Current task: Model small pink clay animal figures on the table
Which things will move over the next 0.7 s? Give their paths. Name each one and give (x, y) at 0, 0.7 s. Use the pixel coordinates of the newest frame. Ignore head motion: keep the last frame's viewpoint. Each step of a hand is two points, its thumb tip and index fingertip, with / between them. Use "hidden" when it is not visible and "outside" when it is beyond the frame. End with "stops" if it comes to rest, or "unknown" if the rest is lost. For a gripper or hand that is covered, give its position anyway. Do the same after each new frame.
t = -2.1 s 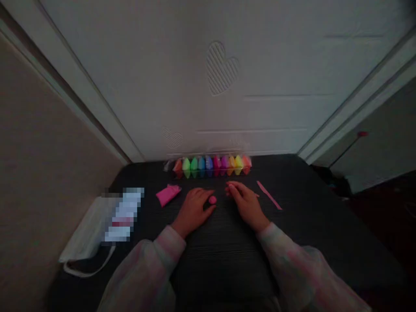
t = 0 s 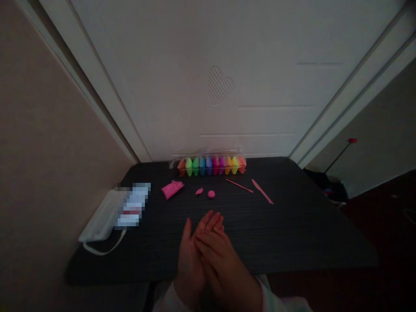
left hand: (194, 218)/(212, 212) (203, 220)/(215, 220)
right hand: (205, 257)/(192, 243) (211, 244)/(210, 241)

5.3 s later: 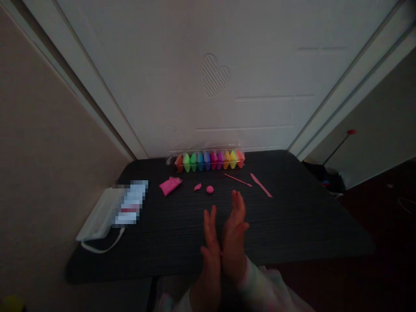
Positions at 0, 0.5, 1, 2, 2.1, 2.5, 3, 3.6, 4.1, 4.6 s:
pink clay strip: (222, 253) (221, 247) (221, 242) (222, 225) (222, 225) hidden hidden hidden hidden hidden

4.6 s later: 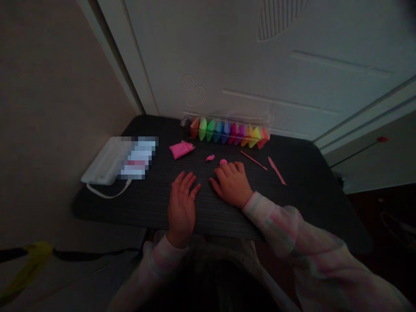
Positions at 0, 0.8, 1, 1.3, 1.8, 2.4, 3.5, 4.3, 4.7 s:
round pink clay head with dents: (223, 163) (223, 163) (223, 163) (223, 163) (223, 163) (223, 163) hidden (211, 185) (204, 180)
pink clay strip: hidden hidden hidden hidden hidden hidden (216, 192) (225, 201) (226, 201)
left hand: (171, 182)/(184, 174) (172, 181)/(185, 174) (172, 181)/(185, 174) (172, 181)/(185, 174) (171, 182)/(183, 174) (171, 182)/(183, 174) (172, 182)/(183, 174) (191, 184)/(190, 177) (212, 200)/(213, 196)
right hand: (210, 181)/(213, 177) (207, 181)/(210, 175) (205, 184)/(209, 178) (203, 186)/(209, 177) (204, 182)/(211, 175) (203, 183)/(211, 175) (205, 181)/(210, 177) (242, 174)/(240, 173) (235, 206)/(233, 198)

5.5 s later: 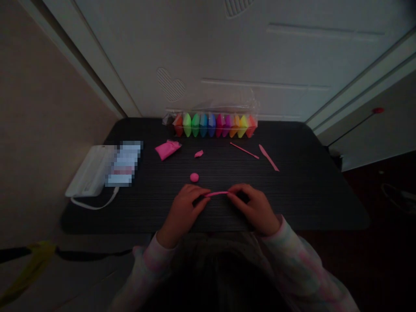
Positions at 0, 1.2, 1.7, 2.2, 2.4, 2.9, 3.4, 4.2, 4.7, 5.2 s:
round pink clay head with dents: (194, 177) (203, 176) hidden hidden hidden (270, 63) (270, 73) (270, 84) (269, 97) (267, 102)
pink clay strip: (218, 193) (268, 162) hidden hidden hidden hidden hidden hidden hidden hidden
left hand: (208, 198)/(211, 193) (206, 179)/(206, 168) unknown
right hand: (229, 196)/(227, 194) (252, 169)/(247, 166) unknown

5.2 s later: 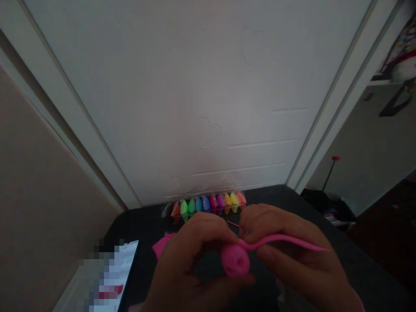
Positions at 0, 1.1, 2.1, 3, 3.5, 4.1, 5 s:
round pink clay head with dents: (235, 260) (220, 245) (206, 223) (198, 198) (196, 196) (200, 201) (203, 204)
pink clay strip: (281, 237) (266, 243) (244, 229) (221, 206) (222, 206) (227, 219) (230, 215)
left hand: (252, 275)/(244, 248) (236, 259)/(230, 229) (218, 238)/(211, 212) (203, 208)/(195, 188) (203, 206)/(193, 186) (206, 211)/(200, 191) (208, 213)/(203, 194)
right hand: (254, 253)/(246, 250) (245, 253)/(241, 240) (251, 239)/(251, 226) (251, 203)/(240, 196) (233, 222)/(232, 210) (243, 224)/(234, 219) (240, 209)/(246, 193)

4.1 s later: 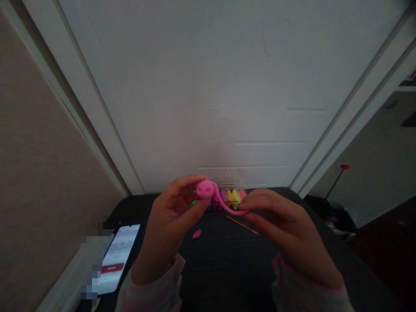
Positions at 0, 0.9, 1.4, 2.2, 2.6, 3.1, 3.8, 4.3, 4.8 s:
pink clay strip: (230, 211) (234, 206) (225, 205) (223, 205) (223, 206) (223, 207) (224, 205) (226, 207) (227, 207)
left hand: (210, 201)/(206, 180) (213, 202)/(209, 183) (204, 198)/(196, 177) (204, 197)/(198, 176) (203, 196)/(197, 175) (203, 195)/(197, 175) (204, 198)/(200, 176) (206, 199)/(201, 178) (207, 201)/(202, 179)
right hand: (246, 217)/(238, 211) (244, 202)/(253, 187) (237, 208)/(238, 200) (239, 211)/(228, 204) (239, 208)/(238, 202) (227, 225)/(238, 215) (236, 218)/(231, 199) (229, 224)/(244, 215) (234, 223)/(240, 212)

